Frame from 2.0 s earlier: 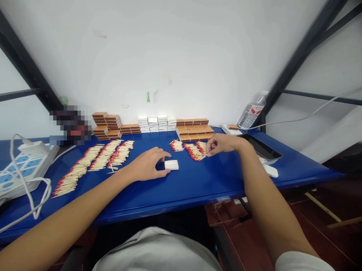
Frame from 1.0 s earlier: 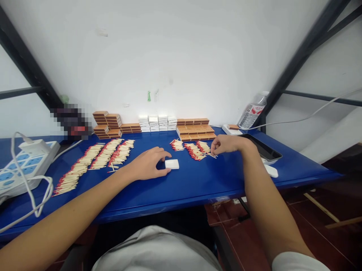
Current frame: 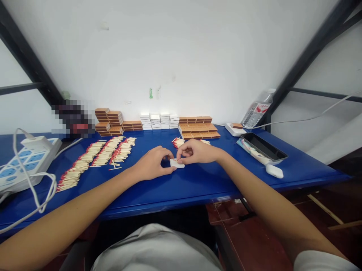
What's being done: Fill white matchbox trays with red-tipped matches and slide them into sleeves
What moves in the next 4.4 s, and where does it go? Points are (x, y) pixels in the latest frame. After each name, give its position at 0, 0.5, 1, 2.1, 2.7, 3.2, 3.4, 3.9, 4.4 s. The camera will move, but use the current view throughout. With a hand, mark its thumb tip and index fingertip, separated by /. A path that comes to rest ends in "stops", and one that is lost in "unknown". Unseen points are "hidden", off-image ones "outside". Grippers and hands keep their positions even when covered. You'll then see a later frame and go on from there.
red-tipped match: (215, 155) (215, 155) (213, 153) (212, 152) (181, 166) hidden hidden hidden hidden
left hand: (176, 169)/(173, 162) (179, 172)/(176, 164) (181, 174)/(178, 166) stops
right hand: (179, 164)/(180, 164) (203, 147)/(206, 150) (213, 153)/(217, 156) (213, 151)/(217, 154) (185, 164)/(187, 166) (209, 148)/(212, 151) (213, 152)/(212, 152) (213, 150)/(215, 153) (213, 151)/(218, 155)

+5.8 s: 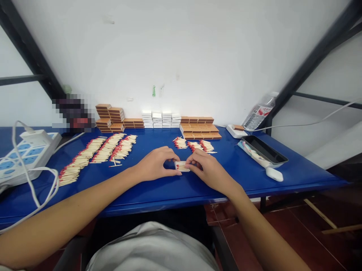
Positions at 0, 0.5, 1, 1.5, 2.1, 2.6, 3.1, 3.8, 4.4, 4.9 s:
red-tipped match: hidden (212, 153) (208, 154) (211, 152) (182, 168) hidden hidden hidden hidden hidden
red-tipped match: hidden hidden hidden hidden hidden hidden (208, 152) (209, 151) (183, 167) (181, 167)
right hand: (188, 165)/(188, 167) (214, 151)/(217, 153) (211, 153)/(214, 156) (214, 150)/(216, 153) (186, 165)/(185, 169) (215, 151)/(216, 153) (212, 150)/(213, 153) (213, 148)/(214, 151) (189, 164)/(187, 167) (188, 165)/(188, 169)

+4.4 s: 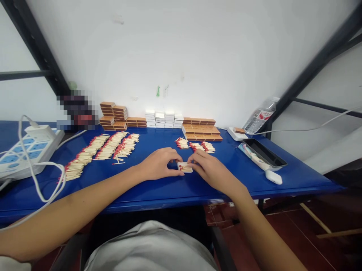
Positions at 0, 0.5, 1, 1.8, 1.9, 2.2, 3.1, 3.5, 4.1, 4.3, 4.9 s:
red-tipped match: hidden hidden (210, 153) (209, 152) (207, 153) (185, 165) hidden hidden hidden hidden hidden
red-tipped match: hidden hidden hidden hidden hidden hidden hidden hidden (208, 152) (209, 152) (184, 167)
right hand: (191, 164)/(189, 166) (190, 165)/(191, 169) (213, 152)/(214, 154) (213, 151)/(215, 154) (211, 152)/(211, 155) (193, 163)/(192, 167) (214, 151)/(214, 153) (212, 151)/(213, 154) (212, 151)/(212, 154) (213, 151)/(214, 154) (189, 164)/(189, 167)

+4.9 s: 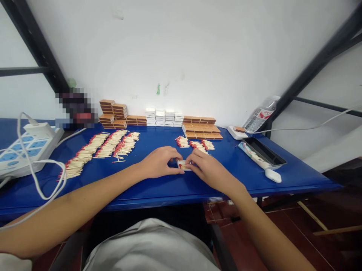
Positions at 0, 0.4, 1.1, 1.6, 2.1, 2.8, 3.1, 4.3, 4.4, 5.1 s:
red-tipped match: hidden hidden (211, 152) (208, 151) (184, 164) hidden hidden hidden hidden hidden
right hand: (189, 163)/(189, 166) (212, 148)/(211, 149) (212, 151)/(216, 153) (209, 150)/(213, 153) (189, 162)/(189, 165) (211, 149)/(212, 150) (211, 149)/(214, 151) (197, 152)/(198, 155) (206, 145)/(208, 149) (213, 149)/(216, 152)

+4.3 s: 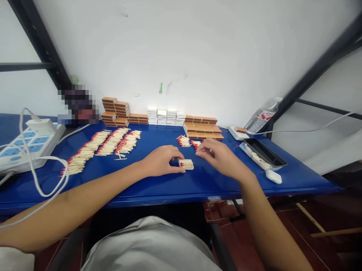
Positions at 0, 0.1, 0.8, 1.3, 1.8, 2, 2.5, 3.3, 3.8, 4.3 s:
red-tipped match: hidden hidden (212, 150) (191, 160) hidden hidden hidden hidden hidden hidden
red-tipped match: hidden hidden hidden hidden hidden (211, 147) (211, 152) (195, 155) (186, 162) hidden
right hand: (199, 151)/(199, 155) (208, 145)/(210, 148) (214, 149)/(217, 152) (199, 157)/(201, 162) (207, 143)/(208, 146) (213, 147)/(215, 149) (213, 150)/(216, 152) (201, 154)/(203, 159) (191, 159)/(191, 163) (213, 145)/(215, 146)

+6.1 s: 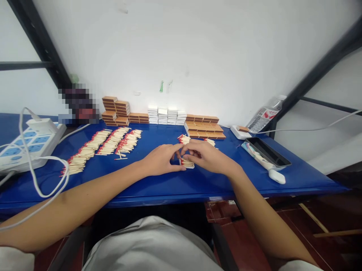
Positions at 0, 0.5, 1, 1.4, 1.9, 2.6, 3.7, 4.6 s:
red-tipped match: hidden hidden (212, 147) (214, 149) (188, 161) hidden hidden hidden
red-tipped match: hidden hidden hidden hidden hidden (213, 148) (186, 164) hidden
left hand: (187, 170)/(187, 154) (187, 170)/(190, 145) (187, 171)/(189, 147) (187, 171)/(190, 147) (186, 171)/(189, 146) (186, 171)/(186, 156) stops
right hand: (186, 155)/(183, 158) (195, 153)/(188, 156) (214, 149)/(217, 150) (216, 148)/(220, 152) (193, 159)/(197, 163) (214, 149)/(218, 150) (192, 163)/(192, 167) (212, 147)/(214, 149)

